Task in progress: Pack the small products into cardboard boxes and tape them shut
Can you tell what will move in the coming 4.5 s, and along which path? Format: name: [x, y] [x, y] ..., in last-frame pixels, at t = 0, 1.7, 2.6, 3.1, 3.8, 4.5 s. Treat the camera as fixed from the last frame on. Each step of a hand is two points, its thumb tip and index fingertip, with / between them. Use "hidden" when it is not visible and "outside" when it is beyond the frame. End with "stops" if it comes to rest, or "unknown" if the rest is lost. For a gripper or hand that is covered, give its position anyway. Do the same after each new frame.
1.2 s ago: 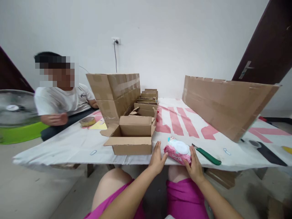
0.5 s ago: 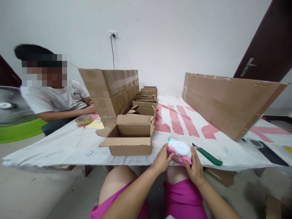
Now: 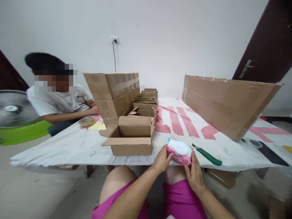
pink wet wipes pack: [179, 151] [177, 146] [159, 157] [161, 156] stops
open empty cardboard box: [131, 137] [131, 137] [131, 137] [136, 134] [140, 130] [150, 123]
left hand: [173, 153]/[171, 146] [169, 147]/[167, 142] [136, 154]/[134, 153] unknown
right hand: [186, 165]/[193, 153] [187, 144]/[187, 144] [166, 164]/[167, 145] [168, 163]/[168, 148] stops

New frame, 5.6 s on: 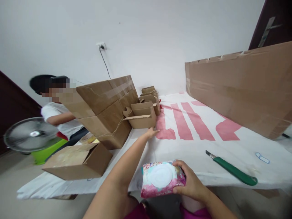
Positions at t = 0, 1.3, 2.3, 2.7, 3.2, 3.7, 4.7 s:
pink wet wipes pack: [162, 178] [140, 133] stops
small taped cardboard box: [78, 161] [78, 161] [122, 157] [165, 157] [168, 157] [169, 157] [170, 163]
green utility knife: [233, 169] [233, 169] [233, 169] [233, 169] [233, 169] [233, 169] [142, 151]
right hand: [173, 193]/[173, 166] [175, 176]/[174, 167] [174, 176]/[173, 170] [193, 172]/[189, 155] [192, 169]/[192, 154] [201, 163]/[196, 155] [157, 148]/[146, 146]

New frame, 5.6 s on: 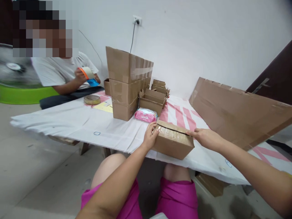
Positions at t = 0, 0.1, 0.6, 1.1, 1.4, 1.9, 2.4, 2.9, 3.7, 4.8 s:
small taped cardboard box: [173, 141] [173, 141] [176, 141] [178, 142] [178, 143] [177, 143] [177, 144] [177, 144] [180, 142] [180, 142]
green utility knife: [190, 133] [195, 136] [199, 153] [208, 161] stops
left hand: [158, 129]/[158, 127] [158, 129]/[159, 127] [152, 124]/[162, 125] [156, 130]/[156, 130] [159, 136]/[160, 131] [161, 136]/[159, 133] [162, 135]/[159, 133] [162, 135]/[159, 133] [160, 132]/[156, 132] [192, 178]/[184, 178]
right hand: [196, 135]/[186, 133] [200, 137]/[191, 134] [199, 155]/[195, 151] [207, 140]/[200, 139] [204, 143]/[203, 150] [196, 151]/[200, 153] [196, 151]/[199, 153] [196, 151]/[199, 153] [201, 155]/[203, 152] [193, 175]/[192, 177]

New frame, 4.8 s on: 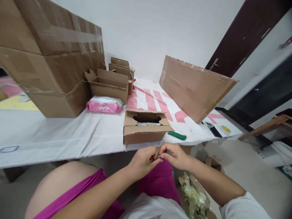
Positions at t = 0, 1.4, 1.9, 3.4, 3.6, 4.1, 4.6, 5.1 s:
small blue-edged label sticker: [192, 131] [192, 130] [193, 131] [152, 152] [140, 153] hidden hidden hidden
left hand: [161, 158]/[153, 161] [161, 161]/[160, 163] [160, 161]/[159, 163] [154, 153]/[150, 150] [138, 153]/[136, 148] unknown
right hand: [161, 156]/[161, 157] [193, 133]/[192, 129] [192, 132]/[192, 131] [156, 151]/[153, 151] [155, 156]/[153, 157] [154, 164]/[153, 164] unknown

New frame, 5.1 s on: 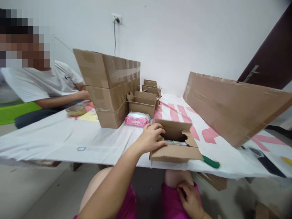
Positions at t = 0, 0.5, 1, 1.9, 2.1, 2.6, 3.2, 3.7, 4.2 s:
small taped cardboard box: [173, 143] [172, 146] [173, 146] [169, 146] [166, 146] [166, 146] [172, 147] [144, 127] [144, 129]
white product packet: [176, 143] [176, 143] [176, 143] hidden hidden hidden [174, 139] [198, 118] [182, 152]
left hand: [167, 143]/[165, 135] [165, 148]/[164, 130] [165, 147]/[164, 124] [148, 126]/[153, 119] [147, 131]/[151, 117] [153, 146]/[156, 126] [160, 155]/[157, 124] [137, 136]/[129, 115] [134, 134]/[134, 124]
right hand: [179, 189]/[177, 190] [199, 155]/[195, 150] [196, 139]/[189, 135] unknown

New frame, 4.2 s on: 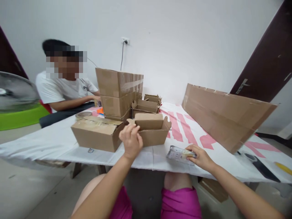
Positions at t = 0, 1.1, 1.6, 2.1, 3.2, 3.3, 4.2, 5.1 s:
small taped cardboard box: [150, 130] [166, 130] [166, 130] [166, 130] [154, 117] [153, 116] [150, 111] [148, 111]
white product packet: [181, 155] [185, 129] [184, 137] [153, 140] [146, 129] [145, 129] [143, 120] [144, 120]
small cardboard box with yellowish tape: [98, 134] [98, 134] [98, 134] [98, 134] [98, 134] [98, 134] [98, 134] [133, 138]
left hand: [139, 136]/[139, 128] [178, 135]/[174, 131] [177, 143]/[173, 137] [146, 144]/[141, 139] [147, 138]/[144, 127] [146, 136]/[144, 125] [147, 130]/[144, 120] [126, 129]/[123, 132]
right hand: [188, 158]/[186, 151] [192, 136]/[190, 133] [190, 143]/[189, 140] [160, 144]/[160, 137] [156, 147]/[156, 142] [157, 147]/[156, 143] [156, 146]/[155, 145] [163, 139]/[160, 140]

